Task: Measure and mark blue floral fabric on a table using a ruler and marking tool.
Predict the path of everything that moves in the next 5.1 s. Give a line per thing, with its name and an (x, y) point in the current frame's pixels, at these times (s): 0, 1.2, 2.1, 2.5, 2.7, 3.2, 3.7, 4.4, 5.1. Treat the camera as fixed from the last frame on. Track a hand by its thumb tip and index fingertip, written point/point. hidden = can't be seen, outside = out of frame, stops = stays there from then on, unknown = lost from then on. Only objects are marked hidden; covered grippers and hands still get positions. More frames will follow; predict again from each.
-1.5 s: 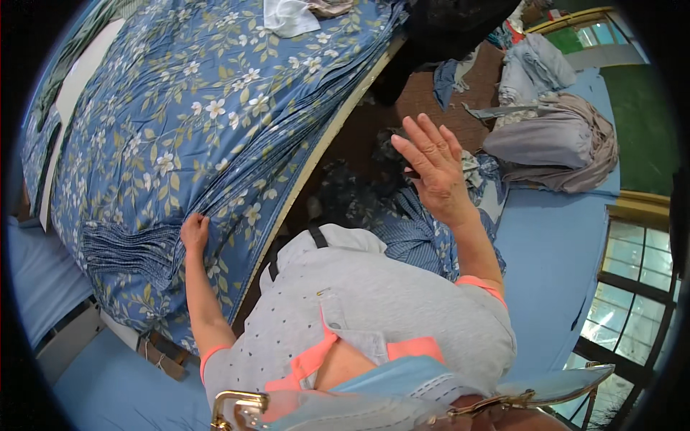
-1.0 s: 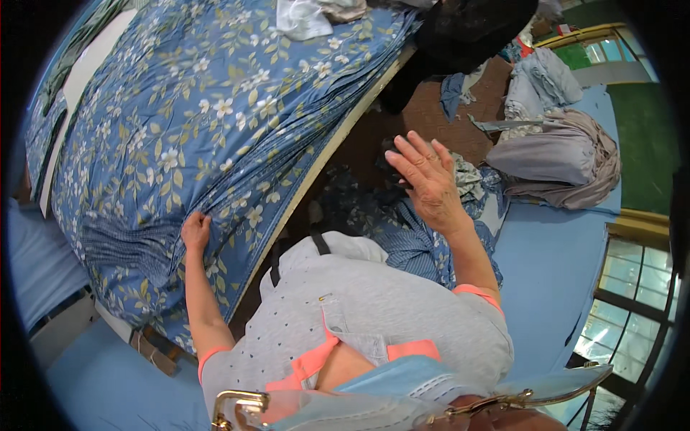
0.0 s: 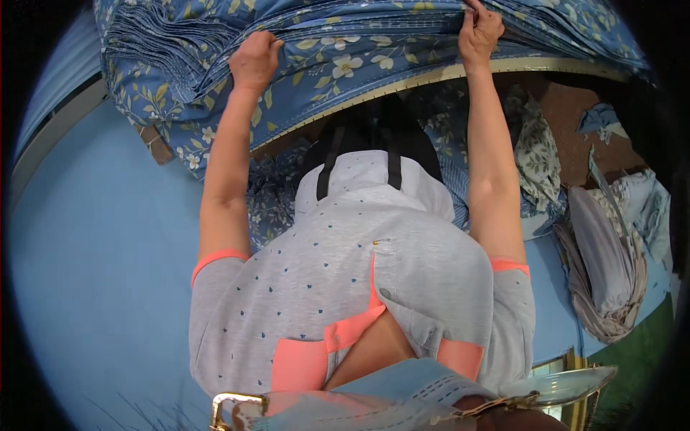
layered blue floral fabric: (313, 38) (321, 45) outside outside outside outside outside (297, 11) (308, 50)
small black thread snips: (470, 11) (420, 80) hidden hidden hidden (409, 52) (391, 41) (377, 31) (388, 57)
left hand: (279, 42)/(272, 40) (337, 18)/(328, 3) (349, 17)/(340, 0) (354, 20)/(344, 3) (351, 21)/(341, 5) (348, 19)/(337, 3) (328, 83)/(319, 65) (277, 56)/(275, 56) (272, 44)/(266, 46)
right hand: (472, 12)/outside (424, 79)/(419, 67) (419, 53)/(415, 62) (415, 55)/(417, 63) (410, 49)/(414, 58) (389, 42)/(391, 43) (379, 34)/(379, 30) (373, 32)/(375, 20) (381, 49)/(381, 42)

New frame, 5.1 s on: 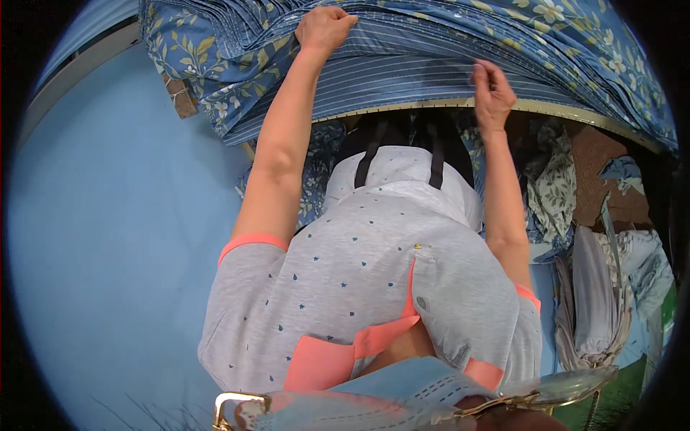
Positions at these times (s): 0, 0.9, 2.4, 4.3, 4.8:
layered blue floral fabric: (388, 38) (363, 36) outside (335, 18) (337, 14)
small black thread snips: (477, 75) hidden (476, 40) (519, 95) (524, 80)
left hand: (352, 20)/(341, 20) (375, 18)/(363, 15) (392, 61)/(400, 53) (413, 34)/(429, 22) (381, 67)/(388, 57)
right hand: (472, 65)/(473, 58) (492, 143)/(499, 142) (472, 31)/(474, 35) (501, 77)/(494, 87) (508, 60)/(507, 68)

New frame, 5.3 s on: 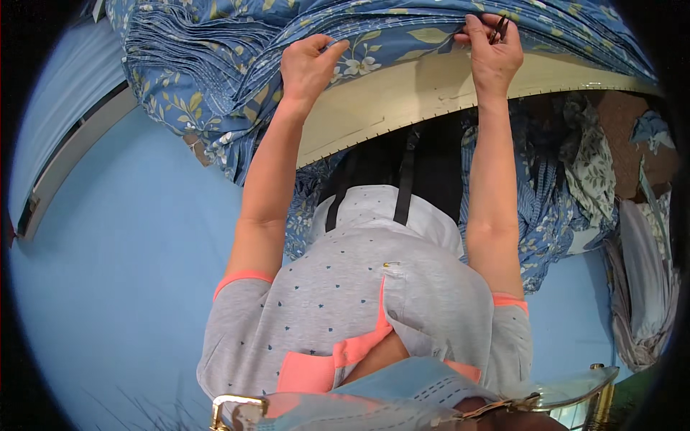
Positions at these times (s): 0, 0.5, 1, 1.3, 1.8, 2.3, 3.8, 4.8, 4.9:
layered blue floral fabric: (291, 32) outside outside outside (389, 25) (363, 16) (362, 32) (381, 26) (377, 22)
small black thread snips: (499, 30) (509, 36) (518, 41) (494, 63) (450, 104) hidden (423, 98) stops
left hand: (344, 45)/(336, 50) (376, 46)/(361, 45) (388, 14)/(374, 14) (389, 27)/(377, 27) (343, 134)/(340, 132) (266, 148)/(267, 162) (266, 165)/(263, 159) (291, 180)/(291, 181) (290, 189)/(288, 192)
right hand: (470, 18)/(480, 16) (455, 7)/(467, 12) (514, 33)/(520, 34) (538, 47)/(544, 45) (448, 98)/(440, 85) (395, 93)/(361, 79) (417, 98)/(419, 94) (418, 97)/(418, 90) (418, 95)/(418, 89)

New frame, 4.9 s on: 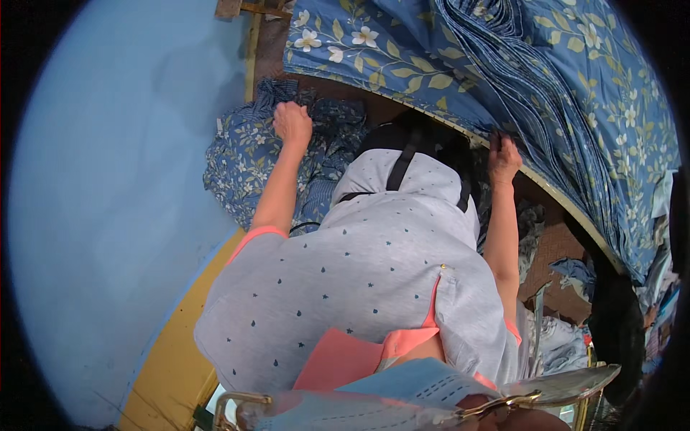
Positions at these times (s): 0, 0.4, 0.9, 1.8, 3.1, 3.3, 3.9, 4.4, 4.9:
layered blue floral fabric: (526, 81) (525, 81) (530, 90) (522, 91) (577, 78) (577, 74) (597, 118) (618, 137) (626, 144)
small black thread snips: (496, 141) (496, 142) (494, 141) (488, 139) (562, 220) (582, 231) (601, 224) (559, 254) (593, 249)
left hand: (313, 102)/(306, 102) (411, 59)/(401, 53) (322, 89)/(311, 84) (267, 106)/(260, 107) (568, 153)/(595, 149) (567, 152)/(594, 147) (566, 159)/(593, 148) (605, 213)/(617, 209) (608, 218)/(619, 216)
right hand: (495, 137)/(500, 134) (493, 135)/(498, 134) (490, 135)/(495, 134) (485, 136)/(490, 132) (565, 211)/(568, 210) (589, 222)/(590, 222) (602, 215)/(599, 216) (558, 255)/(563, 252) (597, 241)/(596, 241)

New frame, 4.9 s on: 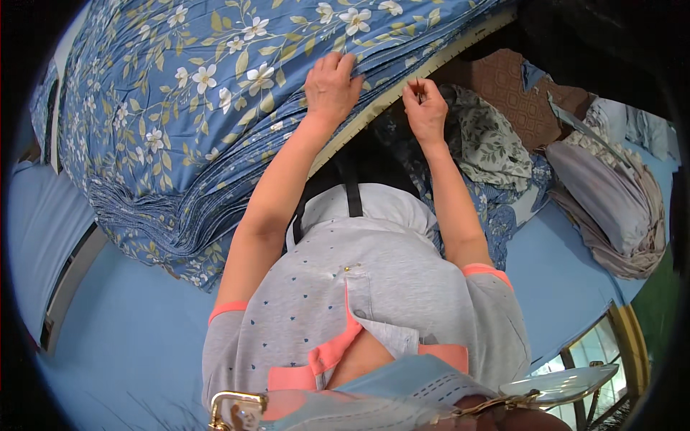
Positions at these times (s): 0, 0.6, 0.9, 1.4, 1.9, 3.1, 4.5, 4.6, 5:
layered blue floral fabric: (221, 102) (234, 92) (232, 91) (238, 90) (238, 102) (182, 138) (182, 138) (182, 138) (220, 108)
small black thread snips: (418, 95) (438, 64) (425, 62) (388, 23) (400, 12) (384, 33) (406, 32) (419, 9) (409, 59)
left hand: (357, 76)/(352, 58) (330, 51)/(333, 56) (331, 51)/(334, 57) (333, 56)/(333, 56) (316, 65)/(315, 65) (336, 81)/(307, 15) (307, 81)/(289, 22) (303, 65)/(286, 23) (343, 99)/(333, 85)
right hand: (404, 88)/(409, 87) (422, 58)/(420, 57) (408, 56)/(406, 54) (391, 27)/(381, 13) (384, 18)/(382, 8) (362, 71)/(362, 3) (373, 51)/outside (385, 29)/outside (401, 64)/(402, 51)

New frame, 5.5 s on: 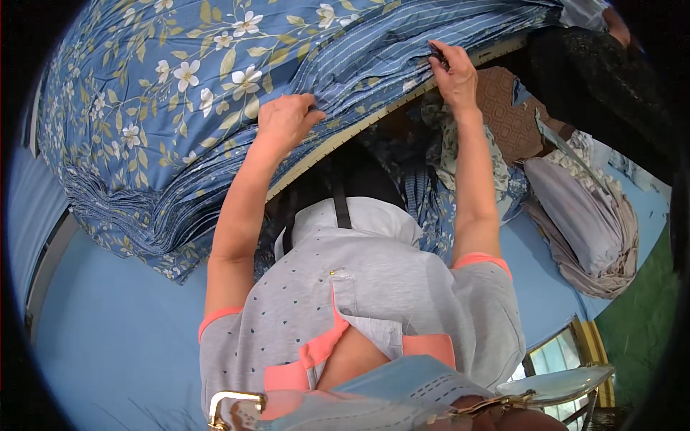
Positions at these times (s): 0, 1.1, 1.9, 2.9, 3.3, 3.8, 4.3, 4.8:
layered blue floral fabric: (216, 102) (228, 112) (230, 124) (229, 120) (227, 106) (228, 86) (215, 68) outside
small black thread snips: (440, 57) outside (405, 59) (393, 66) (379, 63) (390, 76) (381, 69) (388, 24)
left hand: (321, 117)/(309, 111) (277, 90)/(270, 92) (300, 114)/(298, 111) (287, 95)/(284, 94) (311, 127)/(308, 121) (336, 118)/(327, 102) (339, 98)/(332, 94) (281, 86)/(279, 85)
right hand: (432, 58)/(434, 42) (413, 0)/outside (408, 60)/(400, 49) (385, 71)/(381, 59) (383, 68)/(377, 55) (393, 77)/(389, 67) (387, 64)/(375, 52) (394, 31)/(394, 25)

